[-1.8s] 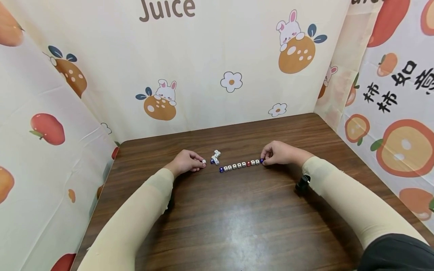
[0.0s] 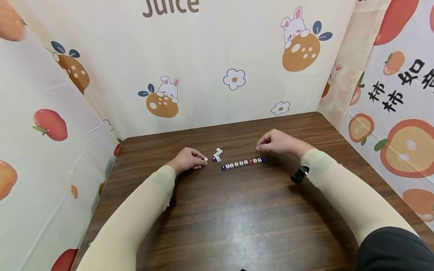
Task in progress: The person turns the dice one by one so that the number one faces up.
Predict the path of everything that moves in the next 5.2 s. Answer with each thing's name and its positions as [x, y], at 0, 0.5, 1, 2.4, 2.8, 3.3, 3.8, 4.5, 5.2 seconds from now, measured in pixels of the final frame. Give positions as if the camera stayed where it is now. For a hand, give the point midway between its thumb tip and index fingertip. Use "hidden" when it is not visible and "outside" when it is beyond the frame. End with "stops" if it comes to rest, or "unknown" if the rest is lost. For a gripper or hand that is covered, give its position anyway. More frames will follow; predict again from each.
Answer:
white die: [219, 160] [219, 160] [218, 160] [224, 159] [224, 159] [224, 158] [223, 159] [235, 151] [270, 152]
right hand: [258, 150] [227, 156] [219, 164] [225, 159] [226, 159] [224, 160] [224, 162] [237, 155] [271, 156]

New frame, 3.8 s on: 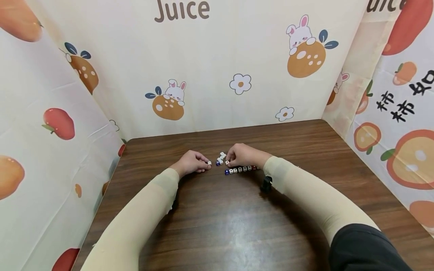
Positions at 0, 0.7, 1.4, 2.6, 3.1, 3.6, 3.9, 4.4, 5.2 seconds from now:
white die: [227, 163] [239, 155] [274, 157] [273, 164] [274, 164] [273, 164] [273, 164] [272, 165] hidden
right hand: [228, 165] [241, 159] [275, 161] [275, 168] [275, 168] [275, 168] [275, 168] [259, 152] [225, 164]

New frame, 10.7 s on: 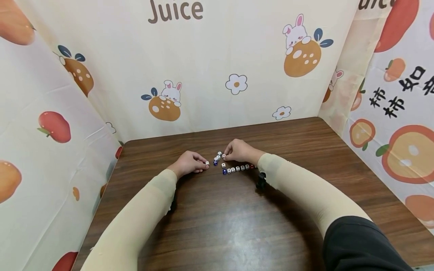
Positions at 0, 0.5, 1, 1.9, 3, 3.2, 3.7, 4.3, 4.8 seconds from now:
white die: [224, 156] [227, 159] [228, 163] stops

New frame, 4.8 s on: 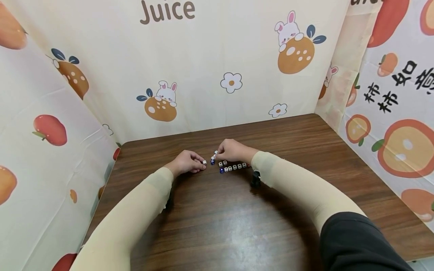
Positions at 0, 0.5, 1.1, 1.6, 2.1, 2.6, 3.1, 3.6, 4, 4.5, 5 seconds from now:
blue die: [212, 162] [212, 162] [213, 162] [217, 157] [230, 157] [230, 160] stops
right hand: [216, 160] [215, 161] [213, 164] [217, 160] [231, 159] [231, 163] [231, 164] [231, 163] [229, 158] [221, 153] [217, 154]

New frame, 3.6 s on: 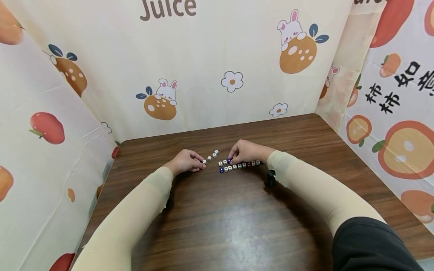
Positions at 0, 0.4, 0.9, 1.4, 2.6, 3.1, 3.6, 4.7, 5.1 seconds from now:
white die: [216, 151] [216, 151] [216, 151] [216, 152] [218, 153] [219, 151] [226, 149] [233, 158] [233, 160]
right hand: [231, 163] [229, 158] [221, 153] [217, 153] [218, 155] [220, 155] [228, 152] [235, 162] [235, 163]

